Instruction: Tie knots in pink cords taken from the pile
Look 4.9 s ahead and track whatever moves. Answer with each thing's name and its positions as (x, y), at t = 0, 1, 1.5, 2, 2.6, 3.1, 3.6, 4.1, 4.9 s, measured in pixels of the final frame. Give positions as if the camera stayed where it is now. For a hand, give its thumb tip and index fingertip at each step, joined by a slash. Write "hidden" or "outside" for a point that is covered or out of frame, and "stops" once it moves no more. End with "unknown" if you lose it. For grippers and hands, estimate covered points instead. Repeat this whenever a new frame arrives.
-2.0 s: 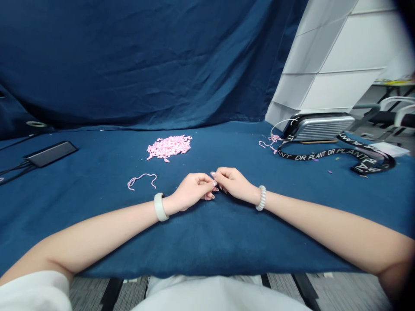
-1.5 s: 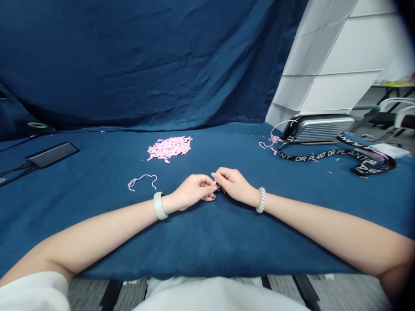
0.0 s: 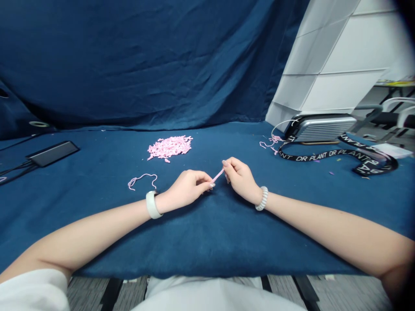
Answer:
small knotted pink cord: (218, 175) (209, 169) (207, 169) (212, 178) (213, 183) (214, 187) (212, 182) (211, 179) (209, 179)
left hand: (215, 184)/(214, 188) (213, 171)/(211, 175) (210, 170)/(209, 172) (214, 174)/(213, 178) (221, 193)/(215, 192) (217, 188)/(213, 187) (214, 180)/(210, 182) (212, 177)/(208, 179) (212, 178)/(206, 180)
right hand: (223, 162)/(227, 174) (214, 170)/(219, 179) (213, 172)/(218, 180) (214, 171)/(217, 178) (211, 182)/(215, 186) (212, 179)/(217, 192) (212, 176)/(215, 184) (213, 173)/(215, 180) (217, 176)/(215, 178)

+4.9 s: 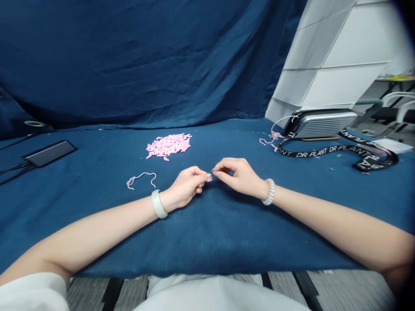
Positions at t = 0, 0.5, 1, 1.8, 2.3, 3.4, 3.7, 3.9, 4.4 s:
right hand: (216, 174)/(214, 176) (215, 178)/(211, 181) (214, 180)/(212, 182) (217, 186)/(219, 187) (219, 186)/(221, 187) (216, 174)/(215, 176) stops

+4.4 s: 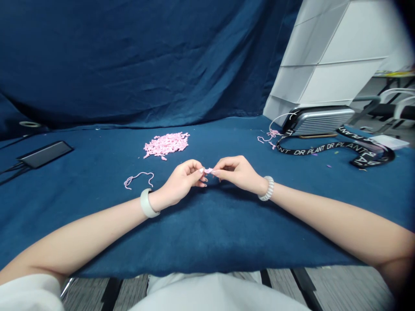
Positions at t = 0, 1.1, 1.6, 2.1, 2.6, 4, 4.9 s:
left hand: (206, 168)/(203, 172) (209, 171)/(206, 181) stops
right hand: (212, 173)/(213, 176) (210, 177)/(213, 181) (209, 176)/(211, 182) (211, 174)/(213, 180) (211, 173)/(213, 181) (210, 172)/(213, 181) (213, 163)/(214, 176)

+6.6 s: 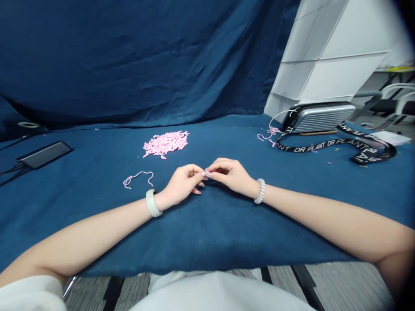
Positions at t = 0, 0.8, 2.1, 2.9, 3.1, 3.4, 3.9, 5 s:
left hand: (207, 173)/(205, 177) (207, 173)/(205, 177) (207, 172)/(205, 177) (208, 172)/(205, 177) (208, 172)/(205, 177) (207, 172)/(205, 177) (205, 167)/(206, 174) (174, 147)/(172, 152)
right hand: (209, 175)/(206, 174) (212, 168)/(213, 173) (212, 167)/(211, 171) (210, 164)/(212, 172) (210, 163)/(212, 171) (210, 163)/(213, 171) (209, 165)/(211, 172) (211, 162)/(209, 164)

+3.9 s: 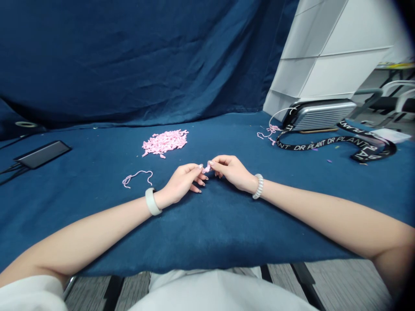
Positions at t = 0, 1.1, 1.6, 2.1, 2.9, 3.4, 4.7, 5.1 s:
long pink cord: (137, 173) (137, 173) (130, 177) (120, 173) (199, 180) (200, 147) (216, 186) (189, 197)
left hand: (204, 165)/(206, 173) (173, 146)/(171, 151) (145, 174)/(143, 174) (151, 148)/(149, 153) (199, 184)/(200, 185) (163, 139)/(174, 156) (196, 176)/(204, 190) (164, 157)/(169, 163)
right hand: (209, 163)/(211, 171) (210, 161)/(208, 162) (208, 166)/(206, 165) (207, 168)/(206, 168) (209, 167)/(212, 177) (237, 143)/(240, 152) (248, 152)/(248, 158) (223, 177)/(225, 184)

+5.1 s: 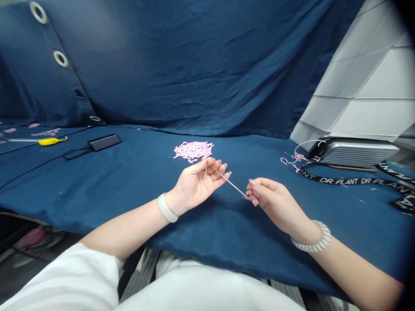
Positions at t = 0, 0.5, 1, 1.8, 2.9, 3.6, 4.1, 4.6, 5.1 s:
long pink cord: (232, 185) (229, 183) (241, 183) (230, 207) (232, 208) (233, 212) (232, 218) (232, 218) (232, 214)
left hand: (209, 158)/(212, 163) (205, 151)/(207, 146) (217, 163)/(218, 158) (233, 185)/(231, 188) (238, 191)/(237, 192) (241, 198)/(244, 200) (244, 209)/(248, 213) (240, 207)/(236, 208) (238, 194)/(233, 197)
right hand: (250, 184)/(250, 191) (253, 181)/(245, 175) (270, 168)/(272, 161) (250, 184)/(245, 179) (240, 192)/(237, 188) (238, 198)/(231, 186) (235, 210)/(226, 187) (234, 208)/(229, 186) (241, 191)/(237, 185)

